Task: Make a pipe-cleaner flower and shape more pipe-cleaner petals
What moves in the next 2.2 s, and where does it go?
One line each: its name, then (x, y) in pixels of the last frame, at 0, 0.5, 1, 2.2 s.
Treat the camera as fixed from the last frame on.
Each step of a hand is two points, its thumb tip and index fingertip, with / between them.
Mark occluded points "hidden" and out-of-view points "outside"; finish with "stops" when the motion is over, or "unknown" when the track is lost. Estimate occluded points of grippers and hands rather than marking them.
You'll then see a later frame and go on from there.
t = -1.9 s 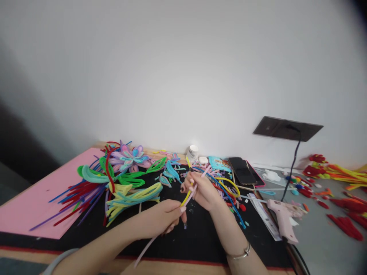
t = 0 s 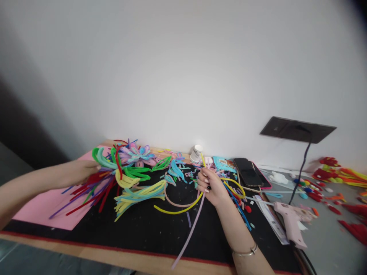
purple pipe cleaners: (102, 174) (133, 150) (167, 124) (200, 215)
green and mint pipe-cleaner leaves: (114, 164) (113, 175) stops
right hand: (201, 167)/(208, 177) (201, 167)/(207, 177) (203, 166)/(195, 175) (211, 162)/(213, 173)

